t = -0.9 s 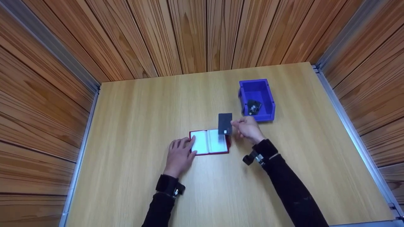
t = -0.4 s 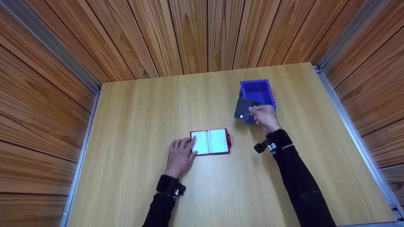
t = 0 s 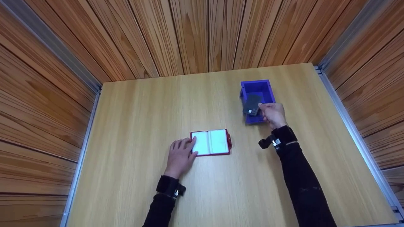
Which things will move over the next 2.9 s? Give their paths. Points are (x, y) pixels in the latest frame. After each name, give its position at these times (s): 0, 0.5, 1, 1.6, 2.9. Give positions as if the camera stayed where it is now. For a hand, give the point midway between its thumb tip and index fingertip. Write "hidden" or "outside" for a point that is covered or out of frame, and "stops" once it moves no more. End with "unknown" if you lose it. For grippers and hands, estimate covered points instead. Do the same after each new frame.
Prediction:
black card with chip: (252, 105) (259, 100) (260, 101) (258, 103) (254, 107)

